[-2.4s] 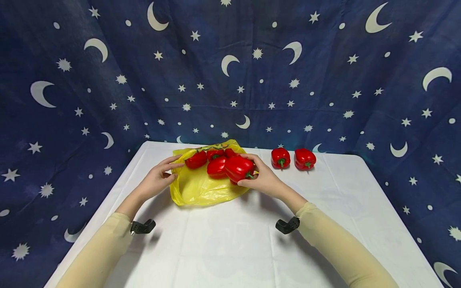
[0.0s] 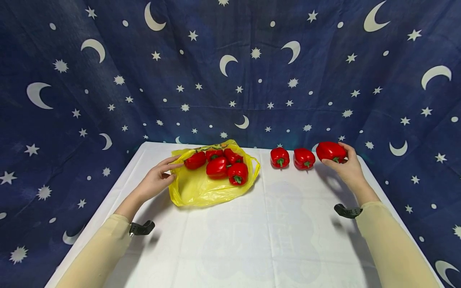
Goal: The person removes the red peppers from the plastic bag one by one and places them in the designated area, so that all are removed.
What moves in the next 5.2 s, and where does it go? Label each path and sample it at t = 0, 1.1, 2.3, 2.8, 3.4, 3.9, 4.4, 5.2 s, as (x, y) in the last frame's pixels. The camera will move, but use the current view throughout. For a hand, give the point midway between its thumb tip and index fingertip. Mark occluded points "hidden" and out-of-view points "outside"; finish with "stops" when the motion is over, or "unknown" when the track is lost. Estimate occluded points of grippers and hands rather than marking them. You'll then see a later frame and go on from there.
red bell pepper: (331, 152) (332, 160) (328, 159) stops
right hand: (336, 150) (337, 158) (335, 158) (338, 157) (334, 144) (308, 145) (286, 151) (244, 166)

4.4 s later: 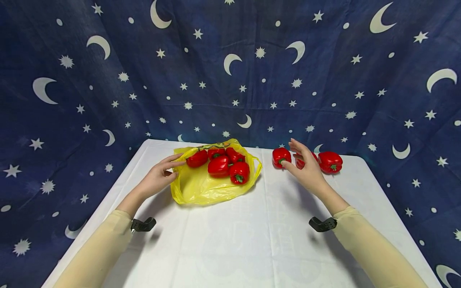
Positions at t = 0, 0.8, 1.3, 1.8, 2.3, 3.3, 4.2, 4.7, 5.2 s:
red bell pepper: (219, 166) (219, 166) (219, 166) (216, 168) (202, 178) (204, 179) (205, 179) (205, 179) (216, 176)
right hand: (289, 151) (246, 165) (223, 168) (221, 167) (205, 179) (205, 180) (204, 181) (205, 180) (219, 178)

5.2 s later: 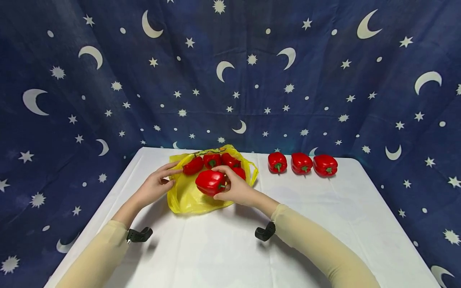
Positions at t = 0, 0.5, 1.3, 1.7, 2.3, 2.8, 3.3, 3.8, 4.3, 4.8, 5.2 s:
red bell pepper: (211, 182) (248, 166) (295, 157) (323, 154) (355, 158) (356, 166) (353, 168) stops
right hand: (214, 184) (253, 168) (302, 157) (329, 154) (360, 157) (363, 166) (361, 169) (360, 167) (363, 172) (366, 168) (355, 161)

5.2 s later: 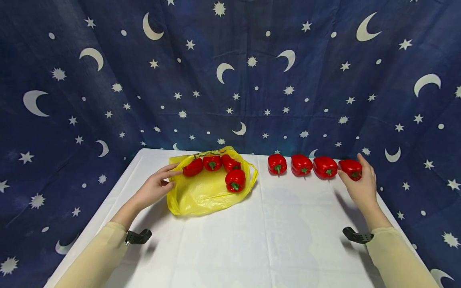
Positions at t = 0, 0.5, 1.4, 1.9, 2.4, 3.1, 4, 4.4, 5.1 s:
red bell pepper: (235, 180) (235, 180) (235, 180) (235, 180) (234, 181) (225, 184) stops
right hand: (355, 163) (325, 160) (261, 172) (238, 178) (236, 181) (229, 183) (225, 183) stops

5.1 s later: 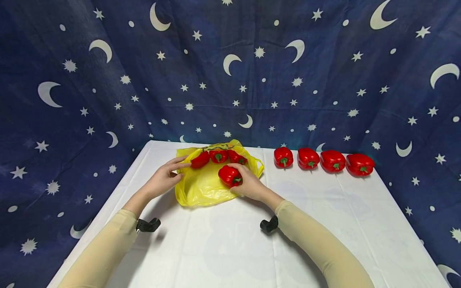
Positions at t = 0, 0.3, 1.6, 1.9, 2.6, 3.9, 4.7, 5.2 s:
red bell pepper: (230, 176) (231, 176) (281, 179) (286, 184) stops
right hand: (230, 178) (231, 178) (282, 181) (287, 185) (288, 187) (287, 171) (234, 174) (217, 168)

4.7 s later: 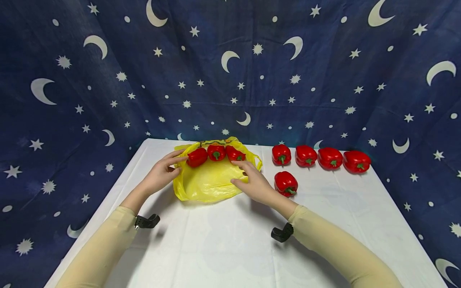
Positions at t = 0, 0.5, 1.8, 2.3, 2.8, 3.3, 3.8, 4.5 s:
red bell pepper: (197, 157) (197, 157) (190, 158) (196, 168) (206, 169) (205, 170) (206, 170) (212, 167)
right hand: (233, 172) (216, 166) (190, 158) (197, 165) (204, 168) (207, 171) (207, 171) (214, 169)

